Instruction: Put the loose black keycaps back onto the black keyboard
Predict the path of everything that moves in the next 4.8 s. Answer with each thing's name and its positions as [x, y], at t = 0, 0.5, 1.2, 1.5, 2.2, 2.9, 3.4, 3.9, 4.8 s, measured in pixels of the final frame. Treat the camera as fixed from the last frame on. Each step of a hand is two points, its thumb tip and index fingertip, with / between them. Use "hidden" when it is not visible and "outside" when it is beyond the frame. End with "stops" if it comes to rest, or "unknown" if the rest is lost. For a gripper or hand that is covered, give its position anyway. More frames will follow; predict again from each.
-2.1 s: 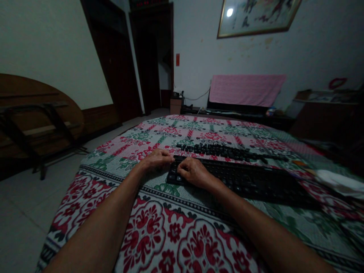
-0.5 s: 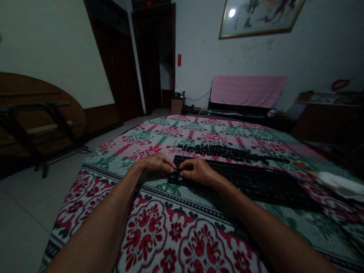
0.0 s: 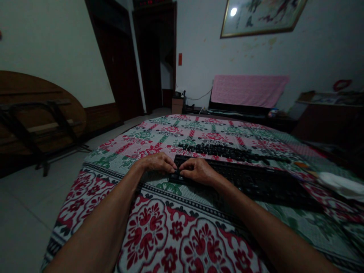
black keycap: [178, 170] [178, 170] [178, 170] [178, 170] [178, 170] [178, 172] [177, 170] [186, 160] [182, 161]
left hand: [174, 172]/[176, 171] [175, 172]/[176, 171] [175, 172]/[177, 171] [174, 173]/[176, 172] [175, 170]/[174, 172] [174, 170]/[175, 171] [174, 170]/[174, 170] [176, 167]/[174, 167] [178, 164]/[179, 162]
right hand: [183, 173]/[180, 171] [183, 173]/[180, 172] [183, 173]/[180, 173] [183, 173]/[180, 173] [184, 172]/[180, 170] [185, 172]/[182, 174] [183, 170]/[181, 173] [190, 160]/[187, 161] [188, 165]/[185, 164]

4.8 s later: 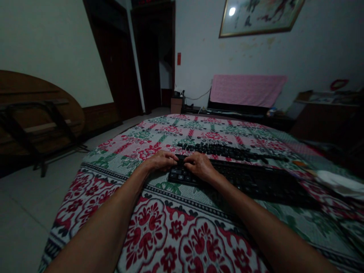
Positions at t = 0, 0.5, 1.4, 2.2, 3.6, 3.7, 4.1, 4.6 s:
right hand: [187, 165]/[184, 164] [187, 161]/[186, 164] [188, 165]/[182, 162] [189, 162]/[186, 164] [184, 160]/[182, 159] [183, 159]/[180, 158] [183, 164]/[178, 163] [182, 165]/[178, 166]

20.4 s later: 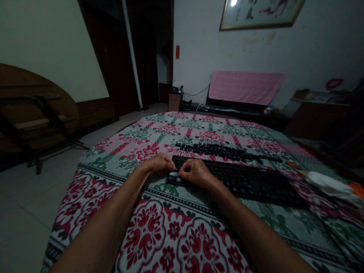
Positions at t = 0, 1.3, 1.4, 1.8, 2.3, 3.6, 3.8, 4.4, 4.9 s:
left hand: [175, 168]/[174, 169] [174, 165]/[172, 169] [174, 165]/[172, 169] [175, 166]/[173, 169] [176, 167]/[172, 170] [175, 165]/[167, 168] [173, 164]/[165, 166] stops
right hand: [181, 174]/[181, 175] [181, 169]/[176, 168] [181, 169]/[176, 167] [181, 169]/[176, 167] [181, 169]/[177, 168] [184, 173]/[180, 174] [184, 173]/[180, 174] [184, 173]/[181, 173] [179, 165]/[174, 164]

